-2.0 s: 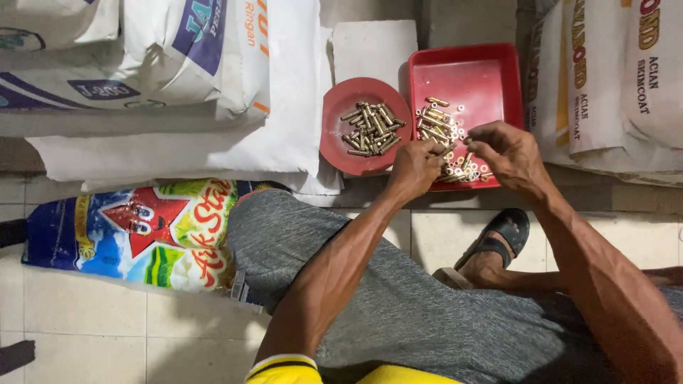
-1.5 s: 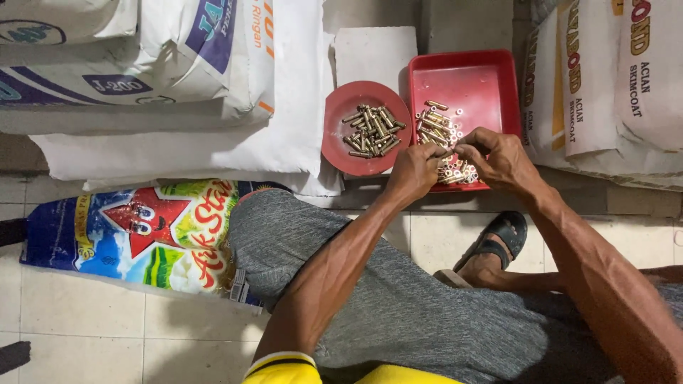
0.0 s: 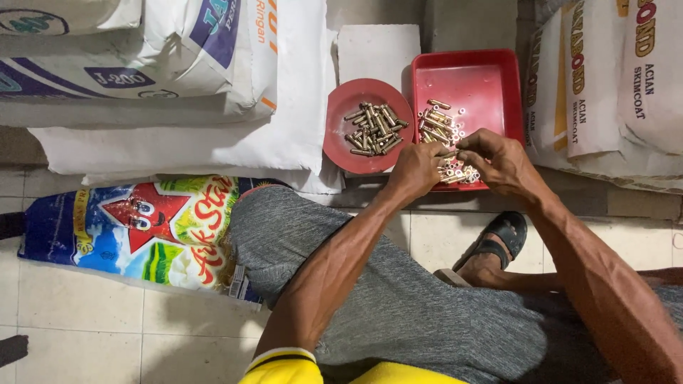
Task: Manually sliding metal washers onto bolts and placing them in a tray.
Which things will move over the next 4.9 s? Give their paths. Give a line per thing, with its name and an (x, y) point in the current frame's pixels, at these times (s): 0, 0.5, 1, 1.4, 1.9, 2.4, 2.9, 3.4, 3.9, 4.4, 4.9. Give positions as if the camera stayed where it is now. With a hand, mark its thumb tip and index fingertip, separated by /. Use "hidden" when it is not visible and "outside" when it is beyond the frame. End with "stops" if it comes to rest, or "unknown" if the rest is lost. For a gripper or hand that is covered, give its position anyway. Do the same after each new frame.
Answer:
brass anchor bolt: (450, 155) (454, 162) (452, 156) (454, 158) (458, 162) (459, 160) (447, 145) (390, 130) hidden hidden hidden
brass anchor bolt: hidden hidden hidden hidden hidden hidden hidden hidden hidden (443, 133) (427, 153)
left hand: (443, 164)/(450, 160) (438, 171)/(445, 172) (437, 164)/(445, 165) (441, 167)/(447, 166) (436, 172)/(448, 170) (440, 169)/(453, 168) (436, 159)/(444, 153) (394, 133)/(377, 111) (426, 143)/(425, 135) (437, 142)/(438, 135) (437, 156)/(438, 149)
right hand: (461, 155)/(459, 148) (464, 152)/(464, 163) (461, 158)/(460, 146) (464, 160)/(461, 152) (463, 155)/(465, 173) (475, 152)/(478, 182) (480, 136)/(469, 166) (482, 130)/(480, 142) (468, 151)/(470, 144) (454, 124)/(459, 124) (495, 176)/(488, 167)

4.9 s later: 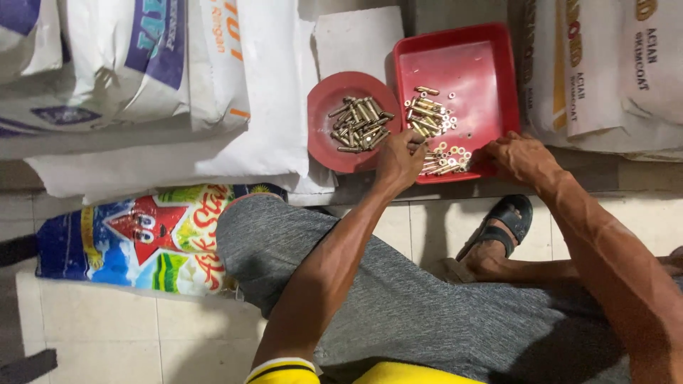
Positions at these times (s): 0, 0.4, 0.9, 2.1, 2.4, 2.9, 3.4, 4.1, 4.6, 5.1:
brass anchor bolt: (417, 146) (436, 149) (402, 129) (399, 135) (398, 134) (410, 139) (418, 152) (446, 149) (458, 142) (449, 141)
left hand: (427, 149)/(429, 141) (446, 151)/(435, 139) (409, 136)/(404, 133) (401, 144)/(399, 138) (400, 139)/(398, 138) (415, 146)/(409, 139) (431, 162)/(424, 150) (452, 162)/(445, 148) (463, 151)/(466, 141) (456, 152)/(460, 135)
right hand: (494, 161)/(487, 152) (470, 151)/(475, 143) (449, 113)/(446, 107) (419, 105)/(412, 100) (431, 96)/(428, 95) (457, 150)/(451, 143) (468, 143)/(463, 133) (460, 136)/(472, 127) (467, 140)/(474, 128) (460, 141)/(467, 121)

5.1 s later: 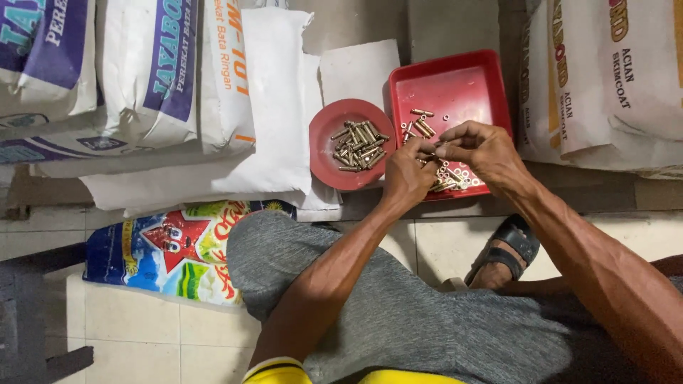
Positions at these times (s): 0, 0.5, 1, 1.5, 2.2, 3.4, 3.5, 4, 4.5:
brass anchor bolt: (429, 156) (422, 152) (424, 153) (420, 158) (431, 160) (369, 144) hidden hidden hidden
brass anchor bolt: hidden hidden hidden hidden hidden hidden hidden (433, 156) (399, 147)
left hand: (436, 165)/(440, 150) (421, 164)/(424, 150) (416, 162)/(424, 151) (415, 166)/(421, 162) (419, 173)/(420, 175) (377, 145)/(368, 129) (384, 144)/(375, 128) (430, 164)/(438, 159) (404, 159)/(404, 156)
right hand: (435, 155)/(442, 137) (450, 164)/(446, 164) (436, 149)/(434, 139) (430, 157)/(425, 149) (433, 154)/(436, 167) (466, 177)/(461, 170) (462, 181)/(459, 170) (442, 159)/(438, 150) (429, 174)/(428, 168)

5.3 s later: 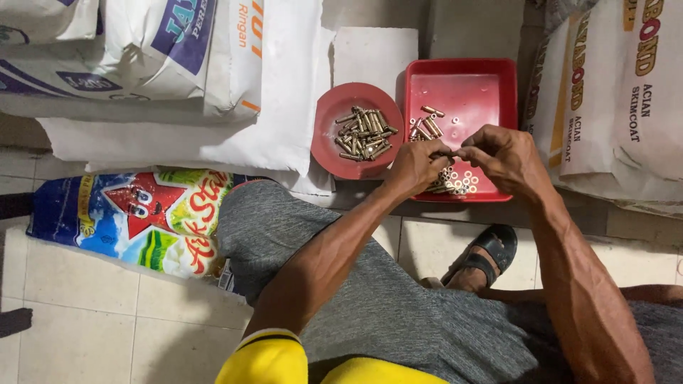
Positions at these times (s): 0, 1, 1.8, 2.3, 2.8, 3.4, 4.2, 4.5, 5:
left hand: (447, 160)/(452, 151) (427, 161)/(426, 155) (431, 160)/(427, 155) (436, 160)/(435, 148) (435, 158)/(437, 155) (429, 164)/(434, 157) (425, 179)/(422, 181) (420, 182)/(418, 180) (422, 175)/(420, 172)
right hand: (460, 153)/(465, 150) (454, 179)/(453, 172) (460, 139)/(460, 136) (440, 144)/(448, 134) (474, 166)/(472, 159) (448, 156)/(444, 144) (450, 164)/(448, 163) (449, 160)/(458, 177) (457, 139)/(453, 171)

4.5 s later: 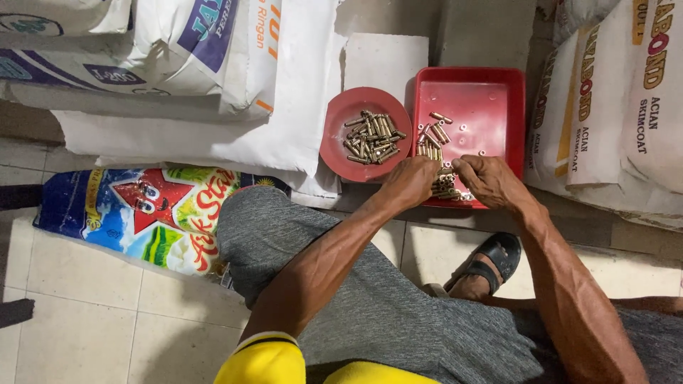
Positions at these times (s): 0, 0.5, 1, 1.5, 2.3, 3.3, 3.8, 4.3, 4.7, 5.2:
brass anchor bolt: (446, 170) (441, 163) (400, 133) hidden hidden hidden hidden hidden hidden hidden
brass anchor bolt: hidden hidden hidden hidden (441, 154) (439, 158) (445, 158) (450, 165) (454, 161) (452, 149)
small metal nut: hidden hidden hidden hidden hidden hidden hidden (481, 156) (461, 158) (460, 141)
left hand: (427, 187)/(425, 185) (430, 180)/(427, 177) (402, 147)/(403, 148) (413, 154)/(407, 143) (446, 161)/(449, 148) (432, 165)/(435, 164) (442, 173)/(444, 167) (443, 178)/(443, 176) (452, 170)/(453, 166) (449, 161)/(450, 158)
right hand: (458, 165)/(465, 183) (466, 145)/(460, 177) (454, 153)/(453, 155) (445, 144)/(448, 138) (452, 156)/(455, 148) (475, 189)/(473, 177) (464, 194)/(460, 185) (468, 180)/(468, 173) (459, 157)/(468, 149) (488, 142)/(491, 137)

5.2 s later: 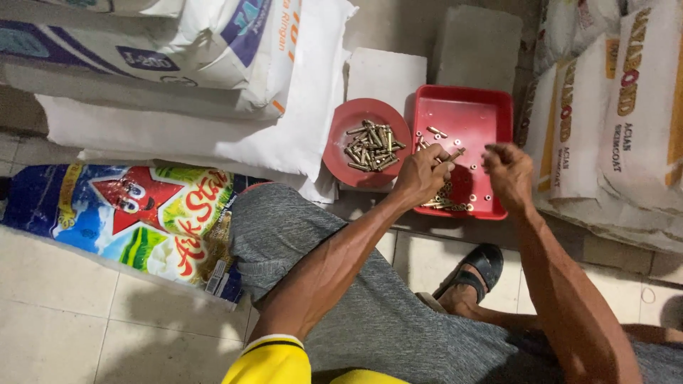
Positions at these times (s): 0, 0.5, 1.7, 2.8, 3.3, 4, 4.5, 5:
brass anchor bolt: hidden hidden hidden hidden (436, 165) (424, 172) (428, 175) (432, 178)
small metal nut: (462, 150) (460, 158) (469, 165) hidden hidden hidden hidden hidden
left hand: (451, 168)/(452, 166) (440, 173)/(446, 170) (447, 179)/(450, 176) (422, 166)/(419, 151) (436, 164)/(436, 160) (429, 178)/(435, 175) (431, 183)/(434, 176) (436, 187)/(438, 182)
right hand: (485, 154)/(486, 149) (483, 156)/(482, 150) (492, 162)/(472, 188) (422, 201)/(426, 193) (446, 168)/(445, 159) (457, 186)/(454, 176) (480, 190)/(481, 183) (465, 195)/(463, 186)

